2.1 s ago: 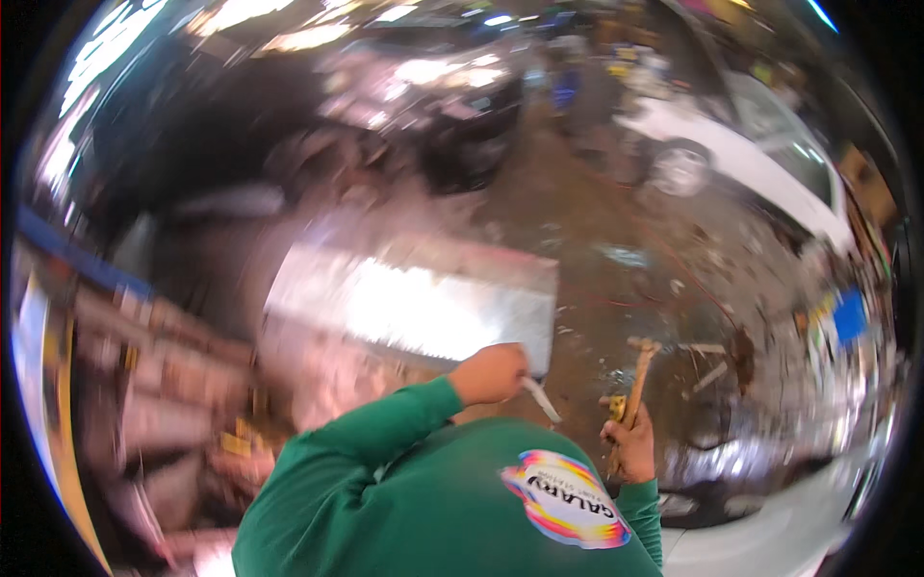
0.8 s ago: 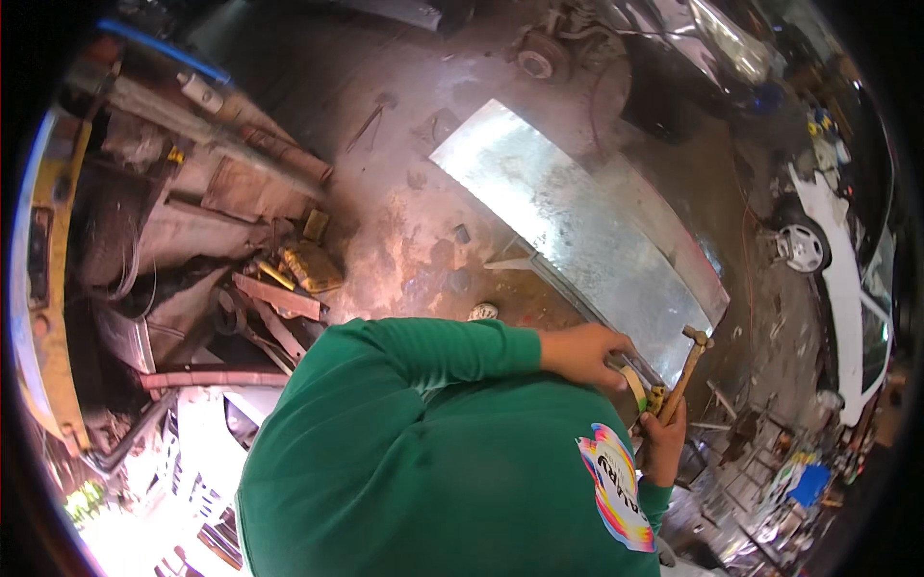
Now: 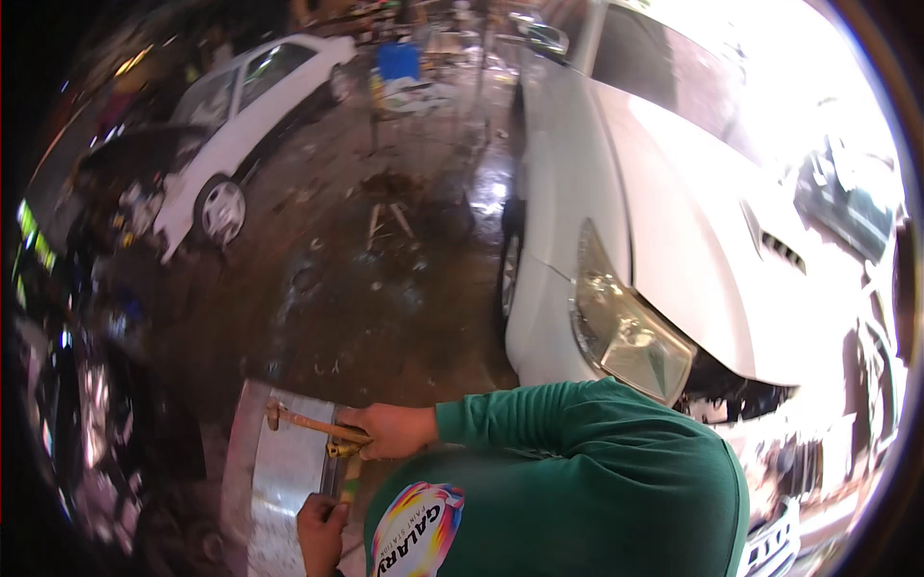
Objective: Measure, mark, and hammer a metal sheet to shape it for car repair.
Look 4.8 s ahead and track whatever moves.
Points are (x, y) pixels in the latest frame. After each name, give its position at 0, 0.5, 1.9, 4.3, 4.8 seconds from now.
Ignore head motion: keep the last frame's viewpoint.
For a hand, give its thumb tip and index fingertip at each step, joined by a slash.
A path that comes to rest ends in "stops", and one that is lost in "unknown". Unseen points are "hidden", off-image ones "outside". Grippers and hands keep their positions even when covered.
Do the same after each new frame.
wooden-handled hammer: (318, 426) (465, 364) (416, 548) (358, 494) (314, 396)
yellow-handled screwdriver: (341, 449) (474, 389) (432, 550) (341, 510) (272, 517)
small dark metal block: hidden hidden hidden (358, 509) (307, 414)
thin yellowish flexible strip: (349, 483) (587, 285) outside hidden hidden
left hand: (344, 509)/(338, 508) (561, 294)/(562, 293) outside unknown
right hand: (368, 458)/(343, 431) (487, 393)/(480, 380) (441, 543)/(421, 544) (373, 512)/(369, 503) (319, 418)/(320, 410)

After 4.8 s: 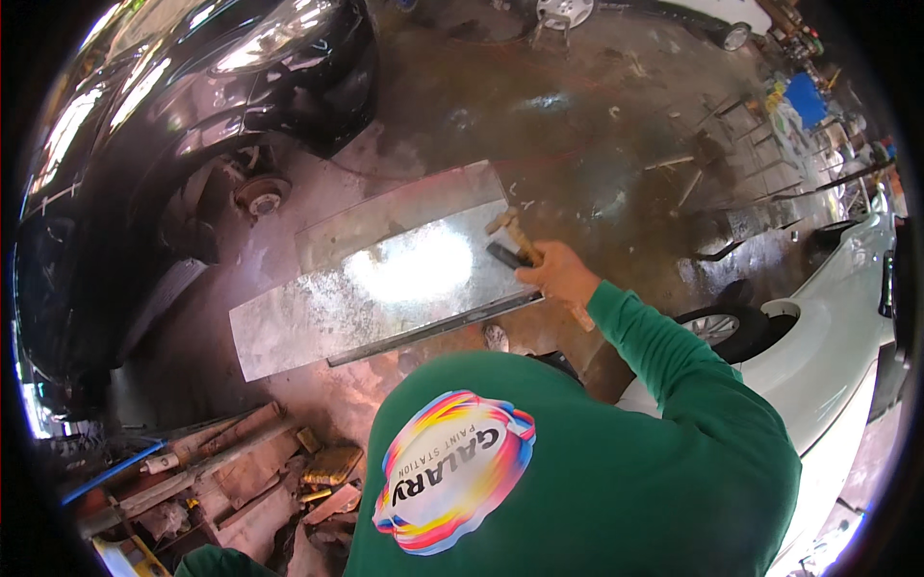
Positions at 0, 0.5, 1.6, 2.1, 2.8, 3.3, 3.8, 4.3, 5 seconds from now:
wooden-handled hammer: (534, 257) (583, 262) (558, 289) (557, 293) (533, 256) (561, 263) (540, 268) (533, 273) (555, 252)
yellow-handled screwdriver: (371, 308) (296, 240) (437, 238) (413, 249) (421, 269) (441, 273) (466, 266) (469, 265) (464, 281)
galvanized metal sheet with rust patch: (383, 286) (383, 286) (375, 306) (364, 295) (385, 233) (395, 240) (393, 242) stops
small dark metal block: (507, 257) hidden (554, 248) (551, 244) (511, 264) stops
right hand: (516, 278)/(522, 269) (555, 262)/(554, 256) (557, 264)/(555, 274) (553, 262)/(547, 266) (519, 262)/(528, 263) (546, 273)/(554, 274) (542, 297)/(551, 277) (540, 299)/(548, 278) (552, 279)/(565, 269)

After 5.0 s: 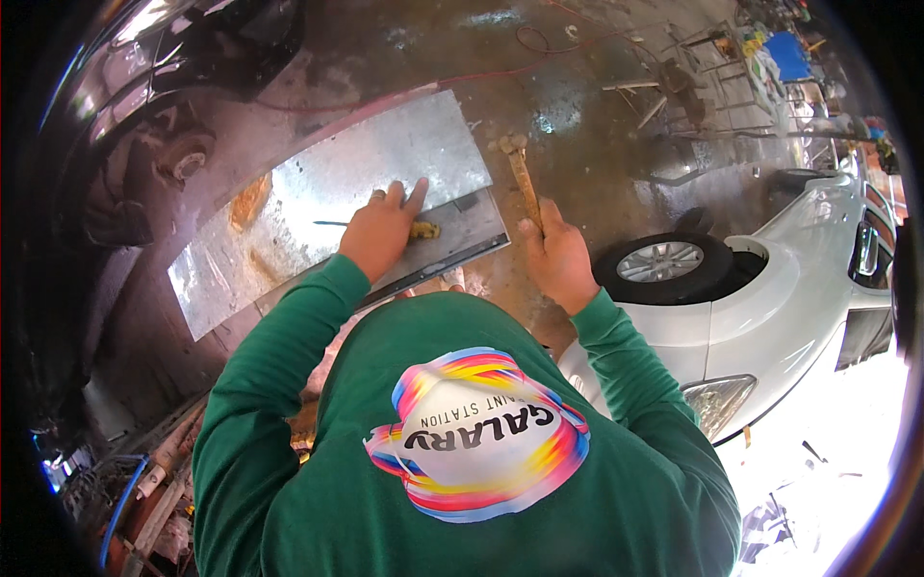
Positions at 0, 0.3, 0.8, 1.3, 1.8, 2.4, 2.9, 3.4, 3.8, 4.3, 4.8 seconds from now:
wooden-handled hammer: (527, 193) (507, 206) (490, 204) (488, 210) (532, 184) (536, 163) (597, 153) (607, 150) (509, 205) (498, 214) (511, 182)
yellow-handled screwdriver: (419, 229) (420, 262) (422, 267) (423, 264) (426, 250) (443, 219) (362, 256) (402, 230) (401, 229) (401, 230) (415, 231)
galvanized metal sheet with rust patch: (326, 198) (335, 212) (330, 213) (330, 213) (336, 206) (349, 192) (403, 163) (404, 163) (402, 164) (402, 164) (394, 167)
left hand: (399, 226)/(423, 183) (400, 255)/(422, 211) (403, 259)/(429, 215) (402, 266)/(428, 215) (406, 244)/(430, 201) (418, 223)/(439, 168) (369, 271)/(365, 210) (409, 243)/(413, 192) (403, 242)/(409, 192) (398, 241)/(408, 192) (396, 231)/(406, 193)
right hand: (525, 225)/(538, 212) (517, 234)/(526, 204) (506, 238)/(509, 211) (505, 238)/(511, 225) (521, 206)/(532, 197) (510, 170)/(521, 163) (577, 148)/(588, 143) (592, 141)/(600, 141) (527, 228)/(530, 204) (518, 240)/(522, 224) (519, 216)/(526, 199)

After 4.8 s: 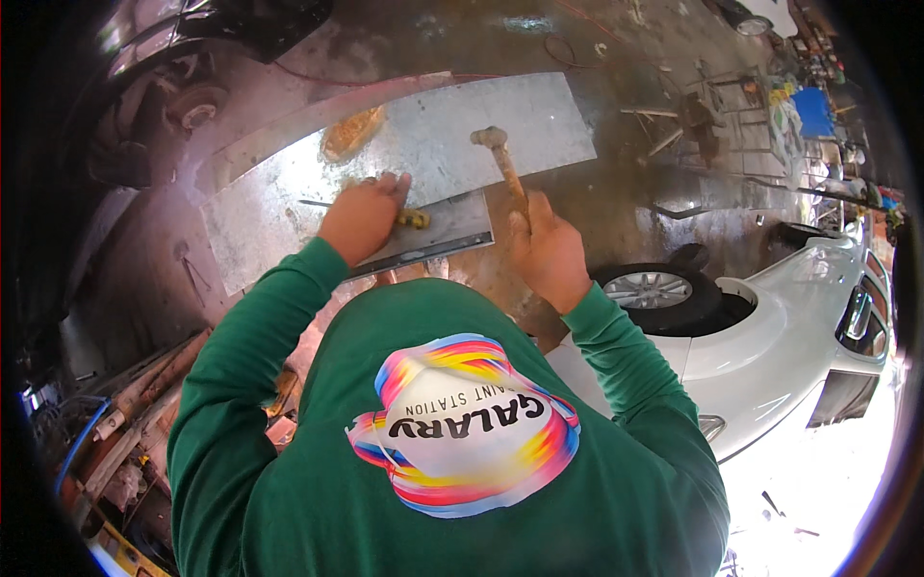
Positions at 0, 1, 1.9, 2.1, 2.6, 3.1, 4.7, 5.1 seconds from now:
wooden-handled hammer: (514, 185) (487, 183) (527, 189) (491, 190) (458, 211) (408, 206) (349, 243) (349, 243)
yellow-handled screwdriver: (410, 218) (418, 246) (397, 227) (393, 224) (377, 207) (349, 310) (269, 348) (244, 324)
galvanized metal sheet with rust patch: (400, 150) (406, 173) (403, 165) (389, 166) (330, 183) (319, 185) stops
left hand: (391, 214)/(408, 178) (395, 232)/(413, 202) (375, 233)/(392, 190) (375, 231)/(389, 189) (358, 223)/(367, 189) (354, 326)/(338, 300) (210, 387)/(186, 373) (220, 380)/(224, 386)
right hand: (516, 220)/(526, 204) (500, 225)/(506, 218) (515, 215)/(533, 203) (497, 209)/(516, 194) (471, 233)/(463, 204) (426, 220)/(410, 199) (276, 362)/(266, 340) (250, 342)/(251, 334)

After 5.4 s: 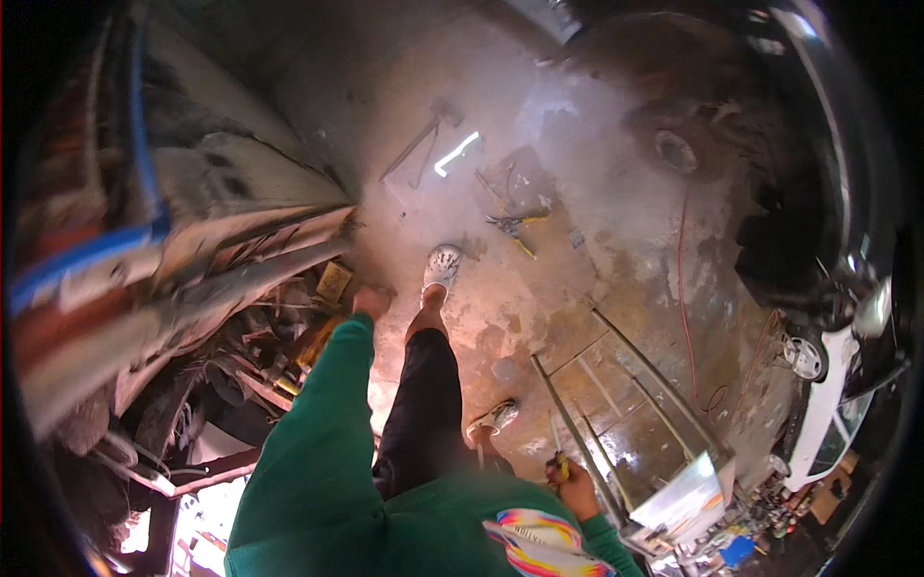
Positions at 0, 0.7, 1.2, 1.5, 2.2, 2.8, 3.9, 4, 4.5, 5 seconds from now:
yellow-handled screwdriver: (562, 464) (533, 454) (550, 486) (570, 498) outside (716, 571) (701, 543) stops
clear plastic template sheet: (448, 166) (437, 131) (445, 167) (531, 246) outside (715, 566) (703, 554) stops
left hand: (396, 295)/(387, 289) (411, 173)/(409, 165) (421, 215)/(420, 206) (394, 272)/(410, 241) (678, 560)/(693, 541) (714, 542)/(718, 538) (672, 533)/(688, 525) (672, 533)/(688, 526) (670, 535)/(685, 526) (666, 533)/(681, 526)
right hand: (548, 469)/(548, 465) (521, 455)/(520, 456) (535, 491)/(534, 491) (556, 504)/(559, 490) outside (714, 568)/(718, 564) (694, 545)/(702, 536) stops

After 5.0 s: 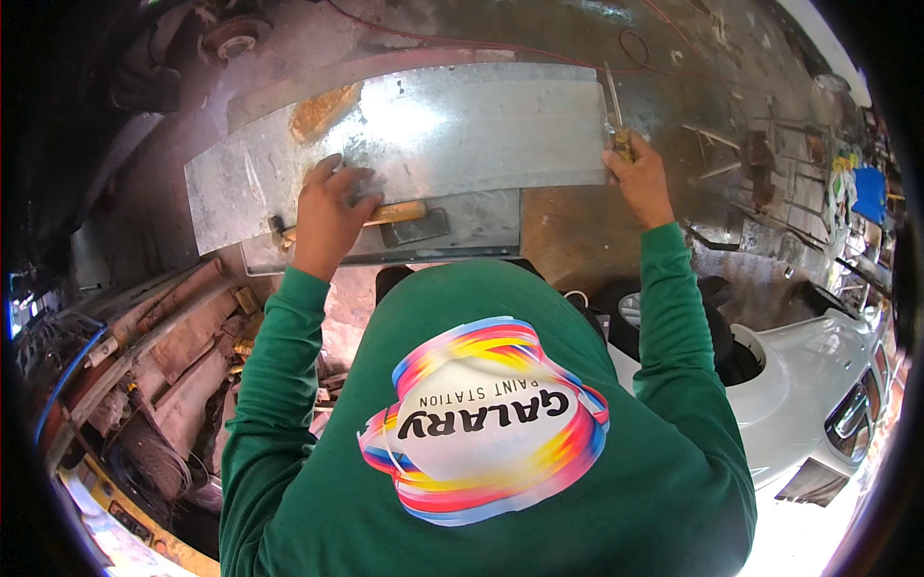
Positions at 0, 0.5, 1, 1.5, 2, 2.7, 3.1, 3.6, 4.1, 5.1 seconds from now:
clear plastic template sheet: (476, 136) (477, 136) (486, 127) (492, 125) (491, 126) (493, 126) (494, 126) (495, 126) (492, 128) (510, 133)
left hand: (372, 198)/(365, 170) (375, 192)/(371, 159) (367, 194)/(365, 142) (365, 199)/(366, 148) (362, 199)/(365, 150) (361, 201)/(366, 152) (361, 200)/(365, 152) (362, 200)/(366, 154) (363, 199)/(367, 154) (362, 171)/(460, 108)

